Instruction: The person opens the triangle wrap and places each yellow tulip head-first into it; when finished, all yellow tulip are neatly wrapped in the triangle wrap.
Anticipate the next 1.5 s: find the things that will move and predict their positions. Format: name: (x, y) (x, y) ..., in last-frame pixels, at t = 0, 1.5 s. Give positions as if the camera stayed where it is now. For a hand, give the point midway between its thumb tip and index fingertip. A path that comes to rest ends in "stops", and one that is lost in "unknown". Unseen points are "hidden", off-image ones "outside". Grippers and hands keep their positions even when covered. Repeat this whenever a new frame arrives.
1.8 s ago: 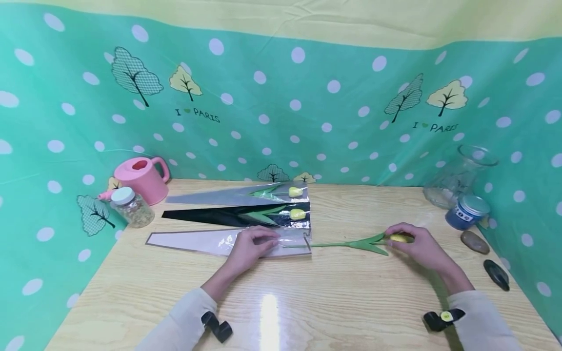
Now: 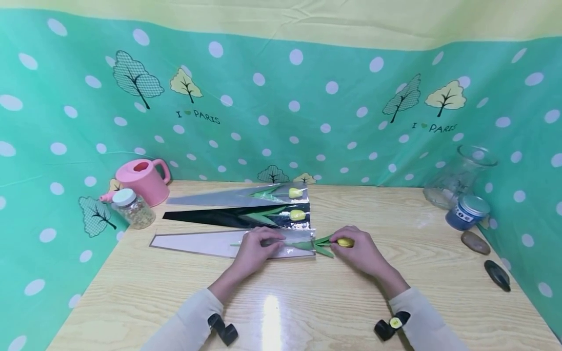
yellow tulip with green stem: (293, 244) (272, 244)

